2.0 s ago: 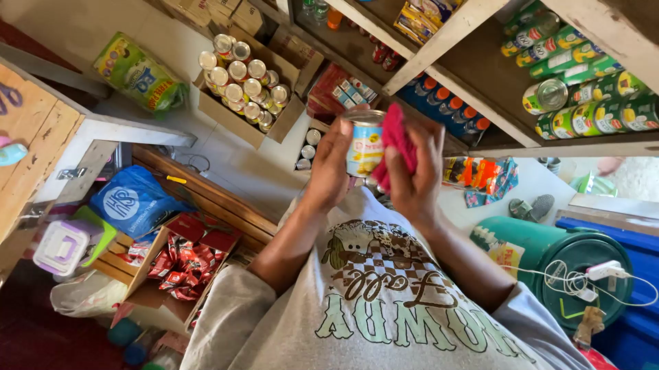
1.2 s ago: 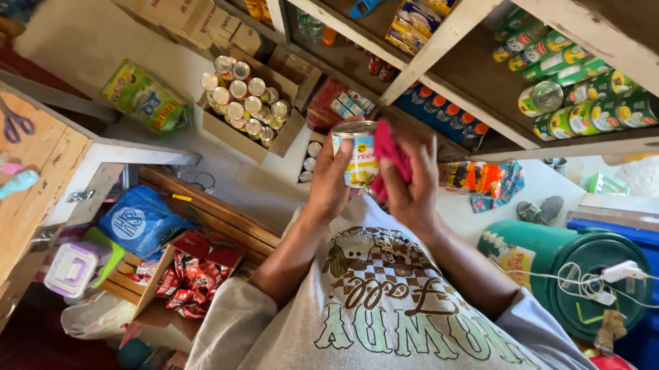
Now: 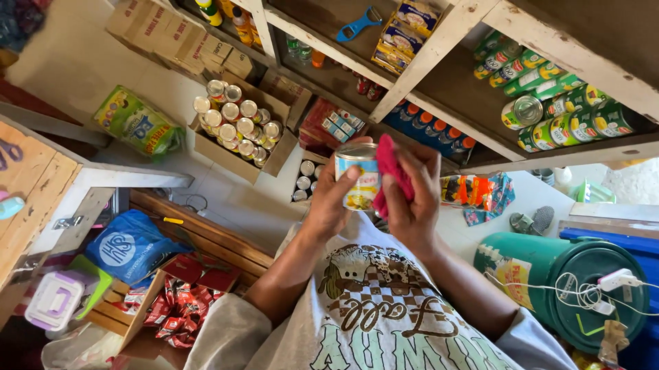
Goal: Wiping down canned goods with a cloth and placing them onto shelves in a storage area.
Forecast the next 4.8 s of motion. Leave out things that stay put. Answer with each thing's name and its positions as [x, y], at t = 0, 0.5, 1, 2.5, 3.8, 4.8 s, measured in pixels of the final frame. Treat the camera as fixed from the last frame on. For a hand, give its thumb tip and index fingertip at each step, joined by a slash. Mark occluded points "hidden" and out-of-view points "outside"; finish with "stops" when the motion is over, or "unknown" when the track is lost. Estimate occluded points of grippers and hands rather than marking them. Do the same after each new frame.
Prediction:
small can with blue, white and yellow label: [358, 177] [352, 174] [352, 177] [353, 176] [340, 175] [334, 178]
pink-red cloth: [390, 172] [387, 175] [388, 168] [388, 175] [362, 208] [358, 198]
left hand: [354, 168]/[364, 142] [337, 163]/[357, 138] [339, 165]/[361, 148] [355, 172]/[355, 139] [314, 155]/[342, 138] [298, 156]/[331, 142]
right hand: [390, 173]/[393, 144] [381, 175]/[383, 147] [384, 170]/[385, 145] [382, 176]/[384, 151] [364, 210]/[355, 188] [355, 202]/[348, 179]

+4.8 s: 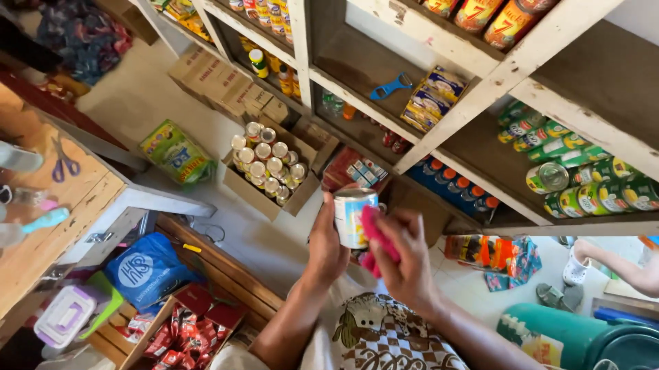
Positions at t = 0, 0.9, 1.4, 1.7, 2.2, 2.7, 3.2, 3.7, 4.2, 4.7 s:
small can with blue, white and yellow label: [354, 217] [363, 230] [362, 233] [350, 231] [348, 223] [338, 227] [345, 227] [347, 228] stops
pink-red cloth: [377, 237] [389, 213] [391, 215] [377, 252] [378, 248] [371, 245] [371, 244] [372, 245] [370, 252] [361, 261]
left hand: [324, 193]/[355, 184] [344, 210]/[367, 204] [353, 227]/[369, 208] [333, 223]/[354, 194] [325, 210]/[354, 195] [327, 212]/[338, 213] [326, 210]/[358, 202] [331, 216]/[359, 200] [333, 220]/[359, 200] [335, 223]/[363, 221]
right hand: [374, 241]/[369, 219] [383, 215]/[384, 194] [386, 214]/[387, 198] [378, 252]/[375, 227] [374, 255]/[377, 231] [366, 245]/[362, 234] [369, 248]/[364, 229] [368, 249]/[360, 226] [368, 256]/[358, 232] [362, 277]/[349, 256]

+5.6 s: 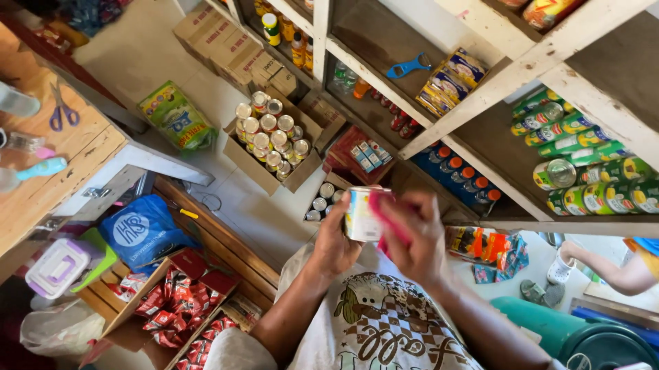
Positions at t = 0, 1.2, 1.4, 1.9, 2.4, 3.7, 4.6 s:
small can with blue, white and yellow label: [364, 214] [364, 211] [367, 220] [364, 219] [366, 221] [376, 233] [379, 231]
pink-red cloth: [387, 218] [375, 243] [392, 202] [388, 209] [412, 229] [408, 238] [421, 227]
left hand: [345, 195]/[366, 197] [342, 191]/[373, 183] [352, 207]/[373, 196] [347, 199]/[374, 195] [367, 233]/[377, 186] [394, 262]/[391, 213] [398, 258]/[387, 196]
right hand: [383, 223]/[379, 200] [375, 256]/[363, 236] [392, 203]/[388, 183] [384, 210]/[382, 190] [405, 231]/[407, 209] [405, 241]/[395, 227] [411, 230]/[413, 214]

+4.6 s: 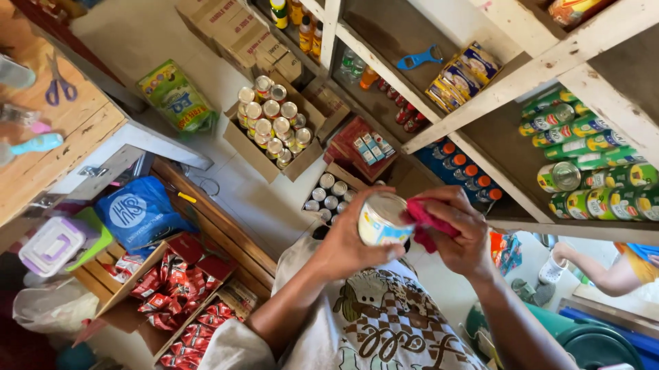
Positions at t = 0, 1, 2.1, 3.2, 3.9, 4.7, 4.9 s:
small can with blue, white and yellow label: [384, 225] [383, 225] [371, 230] [383, 233] [376, 229] [381, 232] [388, 229]
pink-red cloth: [427, 222] [425, 224] [392, 238] [420, 227] [406, 247] [398, 224] [381, 242]
left hand: [403, 253]/[394, 190] [377, 240]/[390, 185] [382, 245]/[386, 217] [369, 217]/[387, 205] [387, 260]/[392, 207] [404, 246]/[399, 198] [396, 243]/[400, 199]
right hand: [416, 225]/[419, 209] [417, 222]/[416, 206] [389, 245]/[382, 224] [410, 227]/[411, 210] [405, 255]/[393, 242] [412, 226]/[401, 225] [381, 245]/[372, 245]

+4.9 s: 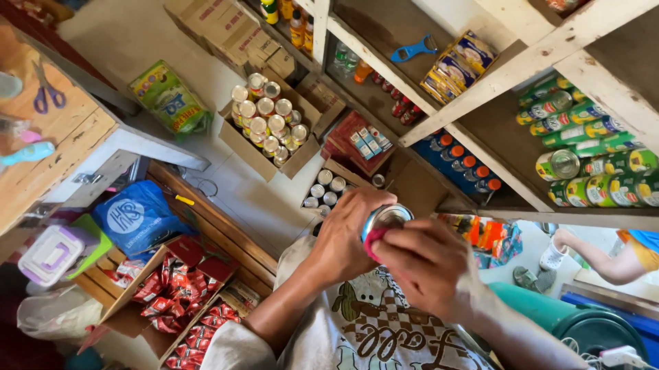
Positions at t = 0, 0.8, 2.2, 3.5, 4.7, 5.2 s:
small can with blue, white and yellow label: [383, 227] [378, 230] [369, 225] [378, 224] [372, 222] [365, 218]
pink-red cloth: [376, 242] [389, 225] [443, 220] [381, 252] [403, 225] [395, 231]
left hand: [391, 241]/[394, 197] [396, 248]/[396, 199] [389, 240]/[369, 192] [383, 239]/[380, 191] [387, 233]/[376, 191] [375, 231]/[369, 184]
right hand: [375, 245]/[367, 245] [396, 215]/[384, 219] [430, 210]/[431, 197] [395, 257]/[379, 248] [404, 216]/[400, 216] [388, 222]/[384, 220]

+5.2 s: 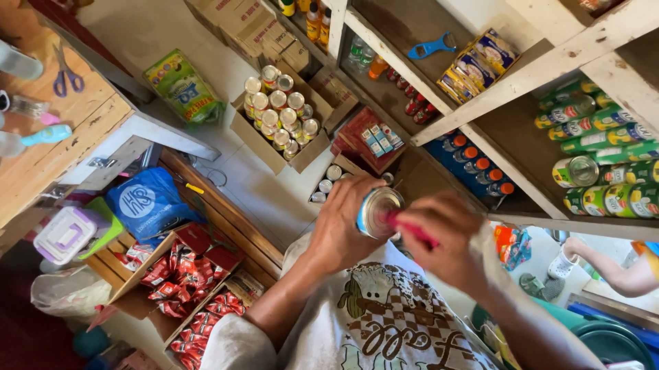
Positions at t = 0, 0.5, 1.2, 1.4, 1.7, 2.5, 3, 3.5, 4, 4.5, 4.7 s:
pink-red cloth: [410, 228] [416, 218] [390, 233] [406, 216] [405, 225] [413, 237] [416, 214] [413, 206] [404, 212] [402, 214] [407, 231]
left hand: [388, 228]/[384, 179] [392, 222]/[385, 185] [382, 215]/[376, 175] [394, 221]/[395, 184] [385, 224]/[383, 184] [389, 224]/[387, 186] [380, 229]/[386, 186] [383, 233]/[389, 191] [384, 232]/[387, 189] [388, 226]/[391, 186] [385, 219]/[382, 174]
right hand: [402, 219]/[399, 217] [402, 205]/[403, 200] [378, 224]/[371, 211] [396, 205]/[393, 191] [395, 216]/[388, 208] [399, 231]/[397, 229] [413, 212]/[409, 206] [411, 199]/[404, 191] [399, 200]/[393, 191] [394, 206]/[389, 198] [396, 220]/[388, 216]

